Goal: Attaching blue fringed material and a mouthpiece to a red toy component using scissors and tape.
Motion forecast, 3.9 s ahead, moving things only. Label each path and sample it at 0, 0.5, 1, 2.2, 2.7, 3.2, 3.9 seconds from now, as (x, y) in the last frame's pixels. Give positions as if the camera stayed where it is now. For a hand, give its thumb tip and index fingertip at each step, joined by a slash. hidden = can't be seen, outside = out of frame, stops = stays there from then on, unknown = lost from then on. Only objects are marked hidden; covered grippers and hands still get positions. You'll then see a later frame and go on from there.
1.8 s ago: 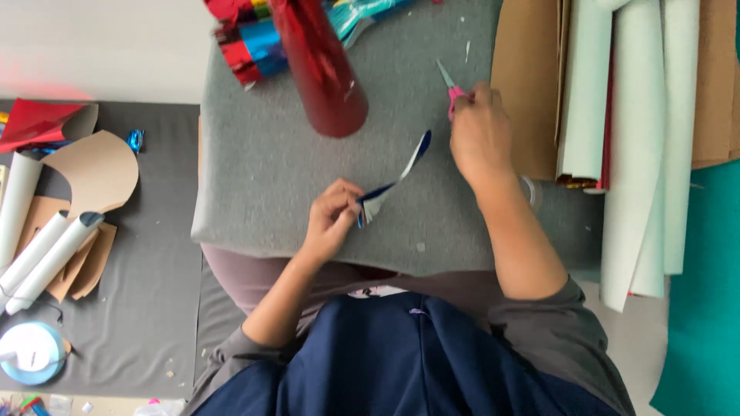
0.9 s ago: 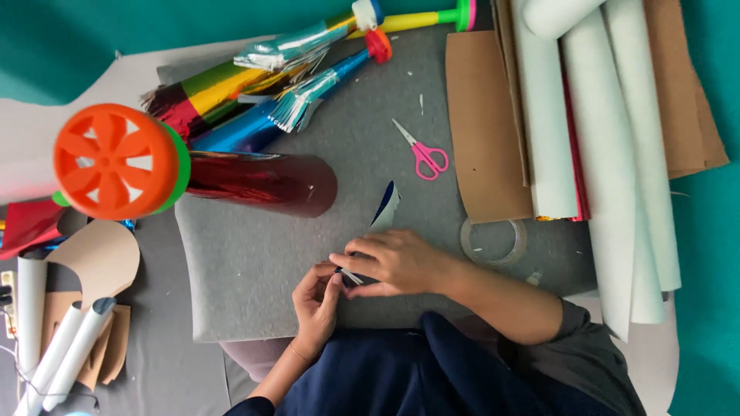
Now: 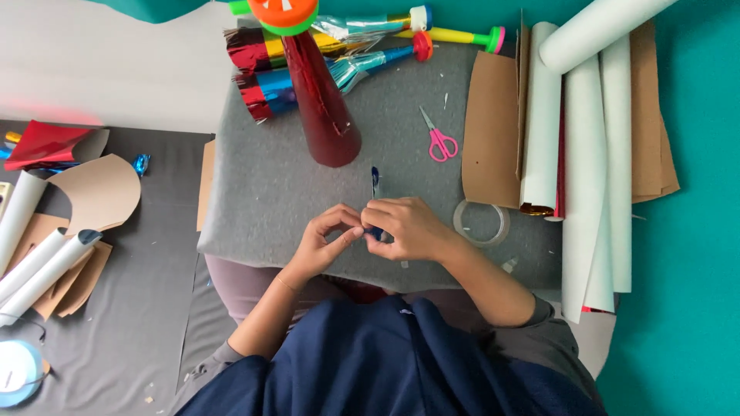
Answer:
blue fringed foil strip: (375, 199) (363, 235) (364, 239) (366, 218) stops
left hand: (363, 229)/(367, 228) (350, 241)/(351, 243) (346, 244)/(350, 247) (273, 216)/(267, 194) (363, 369)/(381, 359) (365, 389)/(384, 384) outside
right hand: (365, 233)/(368, 232) (374, 249)/(364, 231) (388, 232)/(391, 235) (484, 218)/(481, 213) (425, 230)/(424, 225) (445, 225)/(444, 222) (481, 226)/(481, 226)

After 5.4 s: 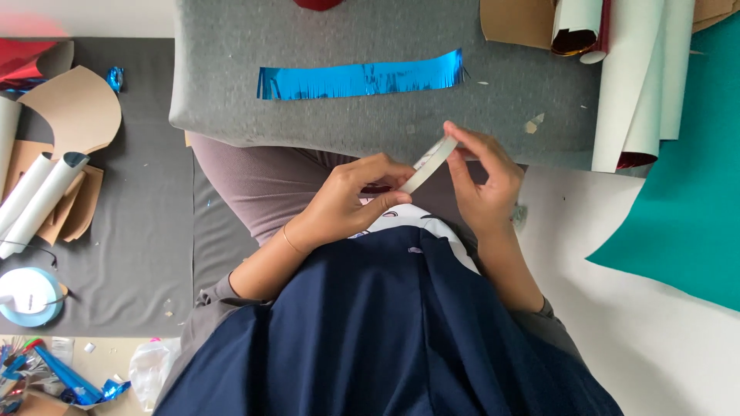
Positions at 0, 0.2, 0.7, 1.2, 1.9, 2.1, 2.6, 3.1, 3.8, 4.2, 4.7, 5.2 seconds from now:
clear tape roll: (429, 165) (423, 172) (402, 149) (387, 146) (387, 141) (387, 139) (418, 79) outside outside outside outside outside
left hand: (413, 201)/(416, 176) (413, 201)/(418, 178) (413, 193)/(408, 169) (406, 186)/(404, 171) (408, 181)/(407, 167) (409, 178)/(407, 163) (412, 108)/(418, 96) outside outside outside outside outside
right hand: (448, 147)/(451, 127) (432, 168)/(430, 154) (429, 174)/(432, 166) (411, 174)/(422, 170) (416, 173)/(419, 172) (417, 171)/(422, 169) (425, 105)/(445, 74) outside (416, 3)/outside outside outside outside

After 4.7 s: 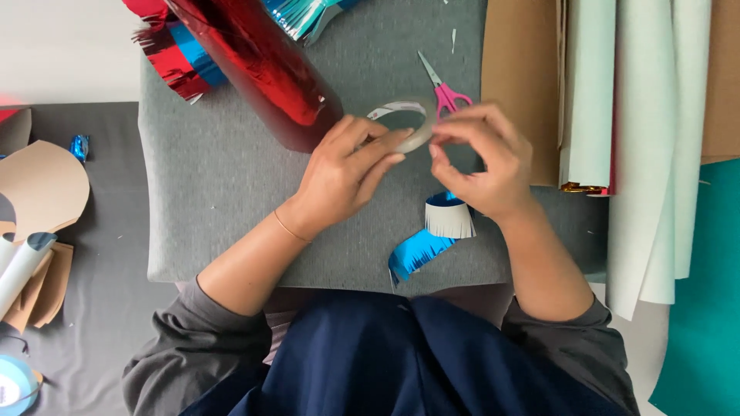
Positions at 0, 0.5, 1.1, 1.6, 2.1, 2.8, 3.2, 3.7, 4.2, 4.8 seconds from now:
clear tape roll: (401, 126) (400, 129) (398, 129) (403, 131) (404, 144) (404, 161) (404, 170) (408, 181) (412, 180) (400, 183)
left hand: (403, 155)/(402, 144) (405, 154)/(399, 145) (405, 154)/(400, 145) (409, 155)/(408, 146) (379, 147)/(429, 138) (378, 135)/(416, 107) (380, 138)/(408, 108) (389, 148)/(419, 123) (409, 176)/(426, 138) (417, 179)/(420, 140)
right hand: (433, 142)/(434, 126) (433, 141)/(429, 142) (430, 142)/(429, 143) (441, 139)/(442, 143) (450, 134)/(447, 137) (448, 141)/(439, 114) (433, 160)/(425, 134) (426, 148)/(421, 149) (424, 151)/(417, 145) (428, 140)/(420, 135)

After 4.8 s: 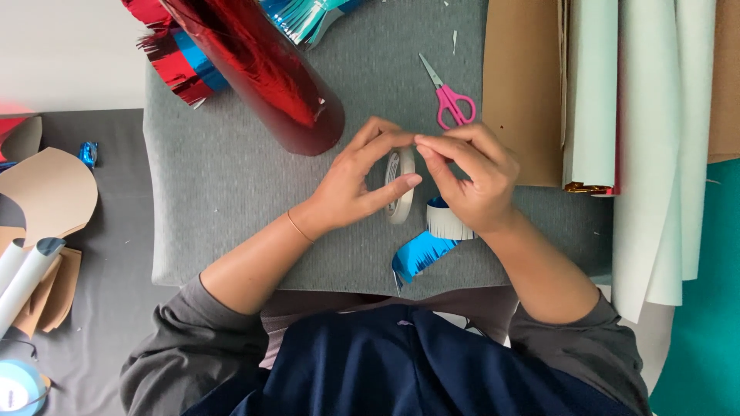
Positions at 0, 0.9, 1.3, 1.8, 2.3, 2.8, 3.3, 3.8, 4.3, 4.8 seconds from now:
pink-handled scissors: (446, 94) (440, 100) (446, 92) (477, 101) (455, 170) (446, 168) (468, 133) (445, 130) stops
blue fringed foil strip: (436, 237) (436, 237) (436, 237) (436, 237) (436, 237) (436, 237) (436, 237) (436, 237) (436, 237) (462, 295)
clear tape roll: (400, 184) (396, 182) (393, 178) (392, 177) (392, 179) (393, 188) (394, 183) (384, 173) (396, 173) (383, 181)
left hand: (417, 180)/(420, 141) (414, 188)/(423, 140) (409, 182)/(419, 137) (409, 182)/(417, 136) (407, 185)/(420, 138) (410, 198)/(428, 146) (407, 196)/(406, 100) (385, 148)/(401, 99) (386, 144)/(398, 103) (449, 277)/(423, 196)
right hand: (427, 141)/(419, 136) (462, 124)/(457, 110) (459, 125)/(460, 91) (478, 148)/(470, 96) (466, 200)/(461, 165) (462, 183)/(448, 162) (468, 154)/(482, 126) (456, 136)/(475, 147) (458, 184)/(472, 187) (464, 249)/(467, 245)

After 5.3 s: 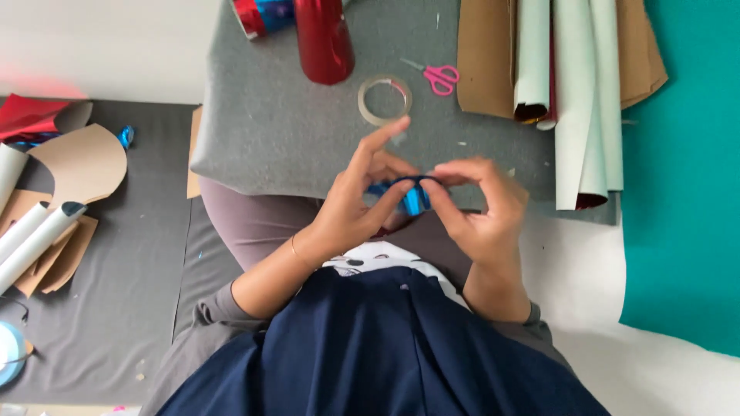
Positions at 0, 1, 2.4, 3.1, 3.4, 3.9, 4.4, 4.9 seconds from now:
blue fringed foil strip: (412, 196) (393, 184) (382, 190) (380, 184) (373, 176) (331, 72) outside (319, 6)
left hand: (409, 184)/(401, 118) (379, 180)/(386, 138) (395, 174)/(388, 135) (393, 169)/(373, 106) (386, 163)/(361, 97) (337, 61)/(331, 59) outside outside
right hand: (424, 175)/(438, 170) (411, 170)/(414, 168) (400, 167)/(406, 160) (408, 165)/(404, 157) (398, 169)/(415, 134) (366, 44)/(377, 26) outside outside

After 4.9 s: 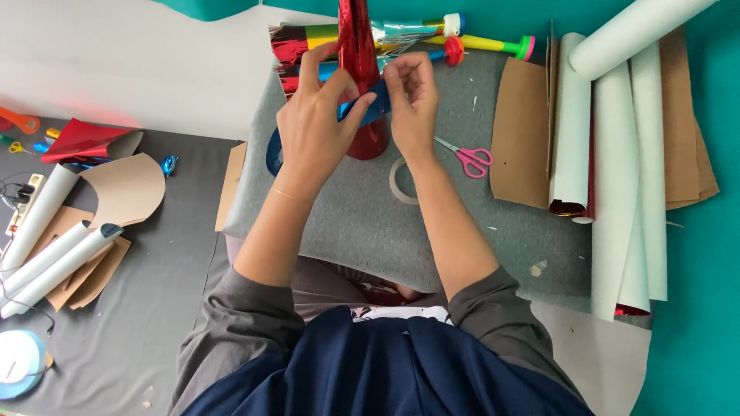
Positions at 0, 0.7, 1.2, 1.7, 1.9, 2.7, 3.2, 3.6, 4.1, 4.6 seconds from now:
blue fringed foil strip: (361, 105) (362, 105) (361, 100) (357, 96) (359, 96) (359, 96) (356, 97) (353, 107) (362, 165) (373, 201)
red foil toy horn: (361, 67) (361, 67) (361, 67) (361, 67) (361, 67) (361, 67) (361, 67) (361, 72) (372, 127) (372, 161)
left hand: (370, 92)/(348, 101) (362, 100)/(344, 112) (358, 97)/(341, 104) (351, 92)/(338, 98) (348, 92)/(336, 97) (347, 94)/(335, 101) (345, 93)/(331, 101) (343, 95)/(331, 97) (348, 150)/(342, 145) (354, 190)/(342, 184)
right hand: (389, 69)/(390, 67) (394, 64)/(389, 62) (388, 60)/(383, 55) (382, 63)/(380, 52) (379, 64)/(377, 48) (380, 53)/(376, 52) (378, 79)/(371, 53) (349, 127)/(362, 68) (362, 203)/(378, 139) (365, 241)/(377, 175)

